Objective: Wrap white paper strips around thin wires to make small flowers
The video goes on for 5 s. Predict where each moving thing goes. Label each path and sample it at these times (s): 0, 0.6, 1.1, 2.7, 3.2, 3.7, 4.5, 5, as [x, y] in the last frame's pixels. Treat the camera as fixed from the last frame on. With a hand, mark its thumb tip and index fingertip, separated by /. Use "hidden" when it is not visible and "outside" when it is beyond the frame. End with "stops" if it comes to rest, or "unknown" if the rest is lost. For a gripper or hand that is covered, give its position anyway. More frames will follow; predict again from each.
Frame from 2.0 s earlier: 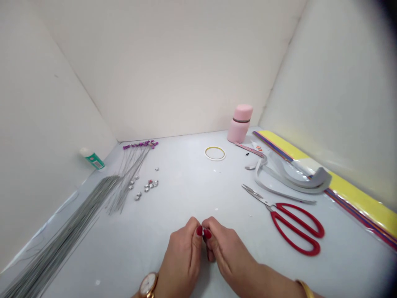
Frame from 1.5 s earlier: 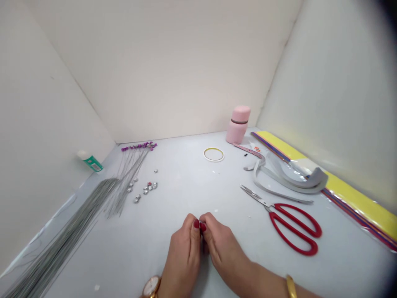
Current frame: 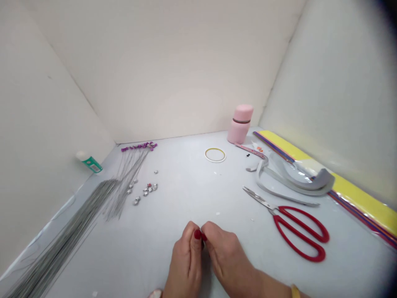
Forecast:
small folded silver-white paper star: [201, 231] [204, 231] [204, 232] hidden [206, 247] [207, 250] [205, 239] [209, 252]
right hand: [206, 236]/[211, 251] [208, 233]/[203, 248] [210, 235]/[201, 236] unknown

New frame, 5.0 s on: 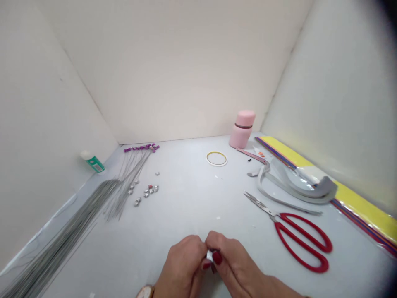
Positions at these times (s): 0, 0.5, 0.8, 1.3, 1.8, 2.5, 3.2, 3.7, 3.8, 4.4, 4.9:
small folded silver-white paper star: [210, 256] [212, 257] [212, 248] [209, 248] [208, 246] [203, 241] [204, 235] [206, 238] stops
left hand: [208, 259]/[207, 273] [211, 257]/[213, 271] [210, 250]/[212, 264] [206, 253]/[207, 267] [206, 249]/[211, 264] [201, 231]/[202, 253] [203, 231]/[203, 251] [205, 234]/[208, 247] [204, 234]/[208, 248] [204, 239]/[210, 259] [205, 238]/[210, 260]
right hand: [215, 253]/[208, 260] [217, 253]/[213, 269] [218, 246]/[214, 255] [217, 250]/[210, 257] [215, 248]/[211, 259] [208, 239]/[209, 250] [211, 234]/[207, 243] [210, 234]/[208, 245] [210, 234]/[207, 245] [210, 238]/[207, 252] [211, 237]/[209, 253]

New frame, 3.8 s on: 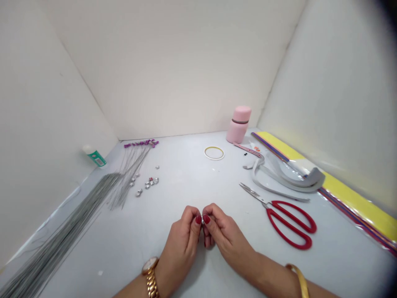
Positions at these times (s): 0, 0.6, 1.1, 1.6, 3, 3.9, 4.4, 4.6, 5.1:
small folded silver-white paper star: [202, 219] [202, 221] [203, 222] [202, 221] [202, 212] stops
left hand: [201, 216]/[204, 228] [201, 220]/[206, 236] [201, 219]/[206, 237] [200, 221]/[202, 238] [197, 219]/[205, 217] [199, 218]/[205, 216] [196, 217]/[202, 215] [197, 216]/[204, 211] [196, 216]/[201, 211]
right hand: [206, 216]/[203, 226] [206, 219]/[203, 231] [207, 218]/[206, 232] [206, 223]/[206, 236] [207, 217]/[200, 217] [206, 214]/[200, 214] [206, 217]/[199, 217] [207, 217]/[201, 215] [206, 216]/[203, 216]

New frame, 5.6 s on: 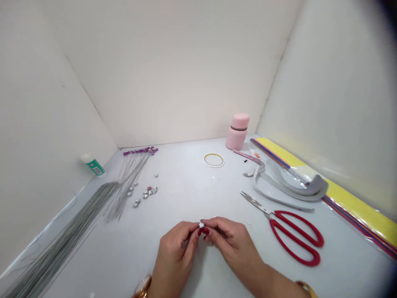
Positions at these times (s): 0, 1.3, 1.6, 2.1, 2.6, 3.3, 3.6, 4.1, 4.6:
left hand: [197, 232]/[205, 231] [195, 229]/[202, 225] [196, 231]/[204, 227] [197, 233]/[204, 235] [194, 227]/[202, 226] [196, 230]/[204, 226] [197, 233]/[203, 227] [198, 236]/[202, 236] [198, 231]/[199, 239]
right hand: [207, 228]/[200, 229] [208, 228]/[198, 223] [207, 228]/[197, 224] [208, 231]/[196, 231] [208, 224]/[197, 216] [209, 226]/[201, 224] [209, 228]/[200, 227] stops

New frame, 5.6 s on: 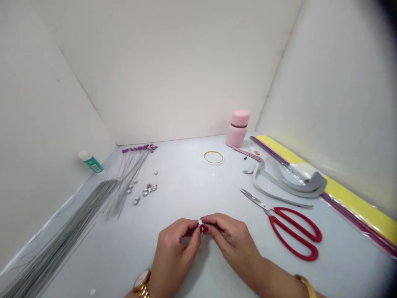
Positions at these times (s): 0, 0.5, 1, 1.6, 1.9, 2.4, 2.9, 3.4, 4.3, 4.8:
left hand: [197, 231]/[203, 230] [197, 229]/[201, 234] [198, 227]/[204, 225] [200, 231]/[209, 227] [200, 231]/[211, 226] [199, 225]/[206, 224] [199, 219]/[200, 227] stops
right hand: [209, 226]/[200, 226] [210, 229]/[200, 232] [205, 218]/[204, 229] [206, 216]/[204, 237] [207, 214]/[205, 235] [206, 223]/[203, 228] [205, 223]/[199, 228] [204, 223]/[201, 232] [206, 222]/[207, 232] [205, 224]/[205, 241]

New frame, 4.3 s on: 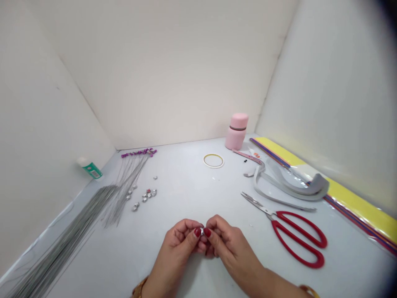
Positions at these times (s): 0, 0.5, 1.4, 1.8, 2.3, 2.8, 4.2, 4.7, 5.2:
left hand: [201, 228]/[204, 233] [201, 228]/[203, 235] [200, 227]/[204, 232] [201, 232]/[203, 223] [199, 236]/[205, 232] [200, 239]/[204, 241] [196, 237]/[202, 239] [199, 235]/[202, 230] [197, 239]/[203, 237]
right hand: [207, 230]/[208, 240] [205, 232]/[205, 250] [206, 228]/[203, 236] [207, 232]/[202, 238] [208, 235]/[199, 238] [211, 243]/[201, 249] [211, 235]/[201, 234] [210, 234]/[200, 228] [209, 239]/[195, 230]

